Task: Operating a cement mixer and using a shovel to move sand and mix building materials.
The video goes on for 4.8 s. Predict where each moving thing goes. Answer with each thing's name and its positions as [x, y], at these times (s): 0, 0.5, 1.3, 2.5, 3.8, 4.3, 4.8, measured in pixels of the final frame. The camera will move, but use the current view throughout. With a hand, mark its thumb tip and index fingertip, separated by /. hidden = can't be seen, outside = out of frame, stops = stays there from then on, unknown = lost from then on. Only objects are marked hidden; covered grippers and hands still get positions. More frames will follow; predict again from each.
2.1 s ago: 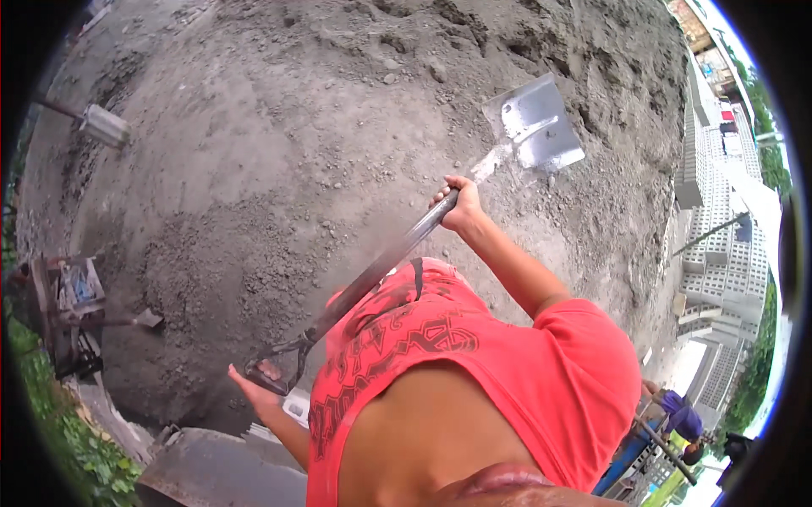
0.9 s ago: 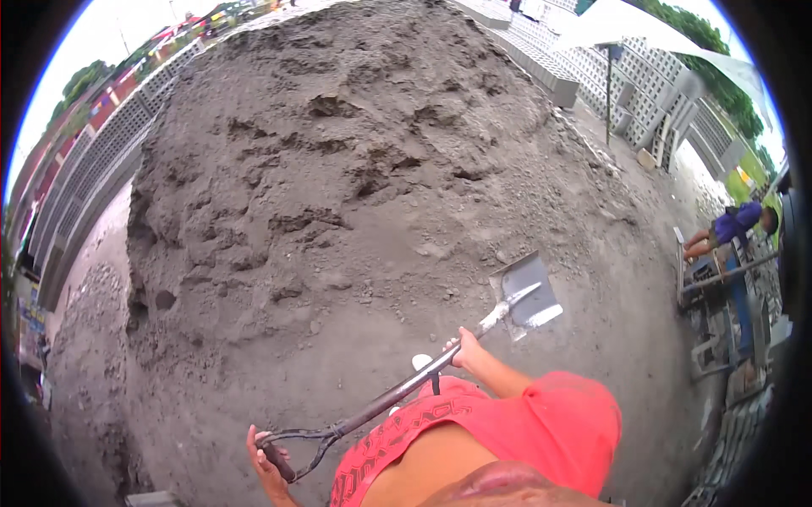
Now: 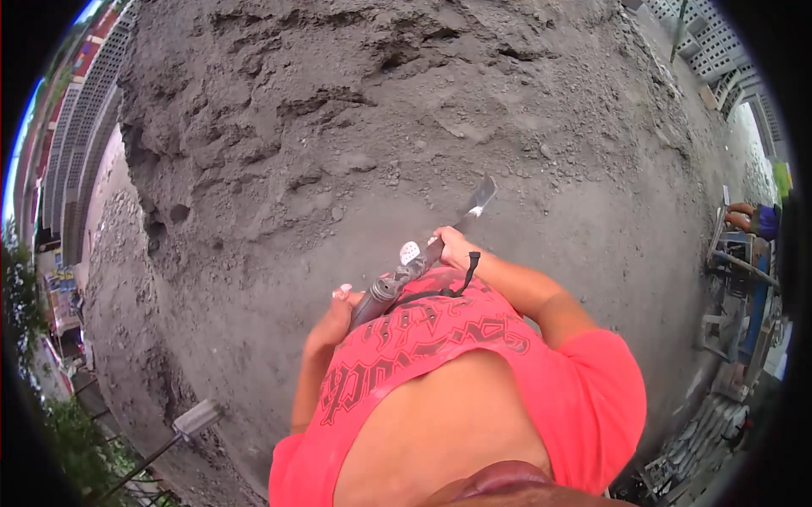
square metal shovel with D-handle: [429, 253] [314, 140] [312, 97] [273, 92] [320, 158] [322, 151] [340, 153]
left hand: [340, 283]/[370, 309] [315, 203]/[301, 202] [345, 107]/[337, 128] [249, 153]/[266, 153] [303, 272]/[322, 253] [292, 265]/[312, 247] [318, 276]/[337, 263]
right hand: [432, 231]/[431, 232] [337, 134]/[325, 145] [364, 97]/[354, 88] [288, 157]/[276, 151] [313, 229]/[306, 224] [334, 109]/[344, 123] [346, 125]/[349, 123]

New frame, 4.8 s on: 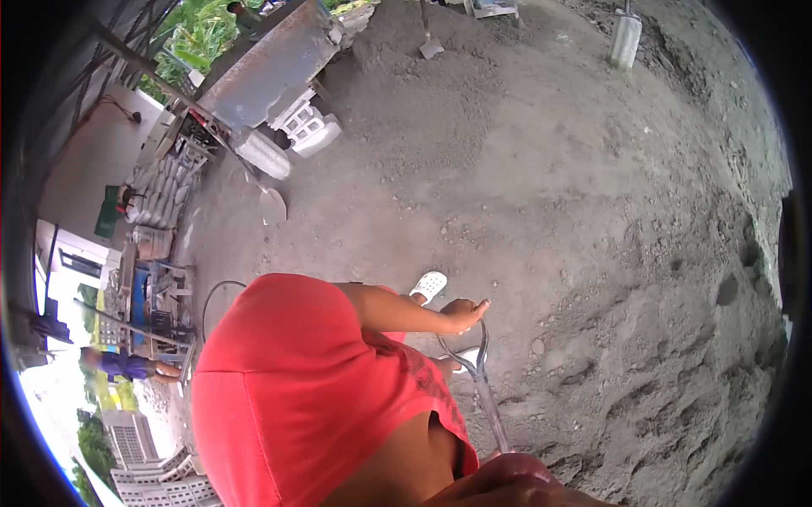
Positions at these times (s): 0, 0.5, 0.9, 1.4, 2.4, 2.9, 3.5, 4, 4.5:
square metal shovel with D-handle: [499, 435] [400, 300] [361, 255] [301, 165] [268, 177] [284, 234] [309, 349] [330, 316] [397, 318]
left hand: [485, 303]/[466, 322] [348, 219]/[338, 236] [268, 212]/[269, 229] [234, 208]/[239, 218] [208, 219]/[216, 222] [236, 163]/[242, 175] [288, 192]/[295, 214] [328, 137]/[347, 147] [374, 138]/[367, 162]
right hand: [517, 453]/[513, 456] [528, 332]/[521, 336] [462, 260]/[456, 266] [351, 134]/[350, 139] [313, 154]/[311, 156] [317, 247]/[313, 250] [353, 403]/[347, 400] [369, 372]/[365, 371] [426, 361]/[420, 362]

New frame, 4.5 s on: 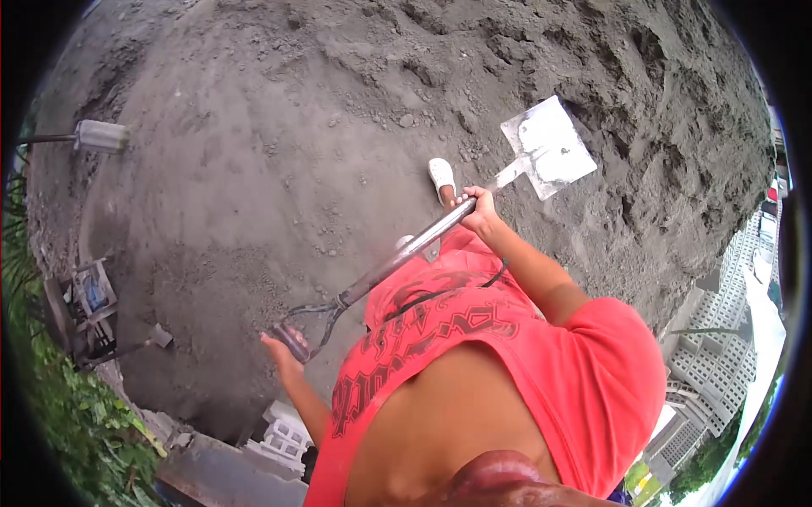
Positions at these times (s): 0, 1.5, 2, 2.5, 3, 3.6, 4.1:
square metal shovel with D-handle: [438, 231] [437, 137] [445, 271] [394, 338] [311, 437] outside [348, 450]
left hand: [260, 334]/[288, 332] [361, 246]/[366, 246] [395, 382]/[383, 379] [377, 453]/[368, 451] [383, 486]/[381, 482] outside [328, 506]/[332, 503]
right hand: [466, 189]/[469, 194] [443, 112]/[448, 114] [456, 178]/[463, 181] [383, 219]/[388, 218] [268, 410]/[271, 408] outside [342, 411]/[345, 412]

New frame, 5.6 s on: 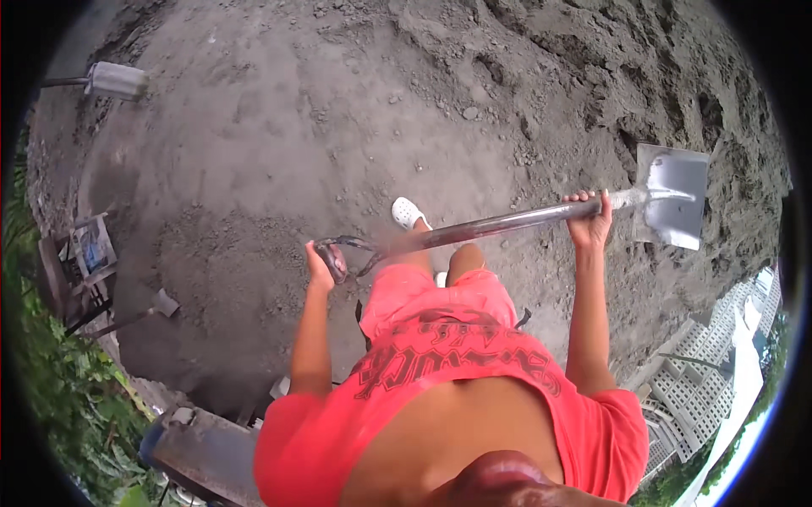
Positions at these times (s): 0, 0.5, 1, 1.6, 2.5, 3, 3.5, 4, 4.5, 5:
square metal shovel with D-handle: [520, 219] [341, 197] [449, 90] [446, 131] [410, 288] [372, 402] [346, 441] [289, 501] [326, 496] [412, 477]
left hand: [314, 244]/[335, 255] [250, 356]/[265, 356] [364, 156]/[385, 154] [363, 224]/[370, 224] [335, 402]/[350, 406] [353, 470]/[366, 467] [394, 484]/[401, 478] [380, 476]/[378, 468] outside/[346, 504] [278, 482]/[284, 472]
right hand: [598, 197]/[592, 204] [346, 168]/[348, 171] [453, 67]/[456, 68] [460, 101]/[464, 102] [461, 184]/[456, 178] [377, 331]/[373, 326] [310, 395]/[305, 393] outside [296, 471]/[302, 473] [473, 448]/[474, 450]

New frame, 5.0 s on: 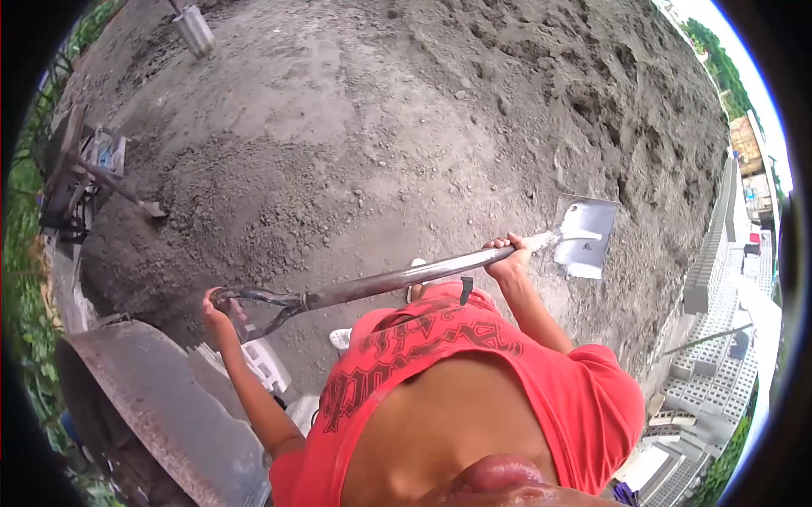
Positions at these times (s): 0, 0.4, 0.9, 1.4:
square metal shovel with D-handle: [438, 270] [547, 245] [576, 134] [576, 62]
left hand: [204, 299]/[222, 290] [359, 157]/[374, 173] [400, 80]/[420, 90] [454, 46]/[462, 58]
right hand: [511, 235]/[513, 243] [604, 259]/[603, 265] [610, 137]/[610, 142] [568, 57]/[569, 63]

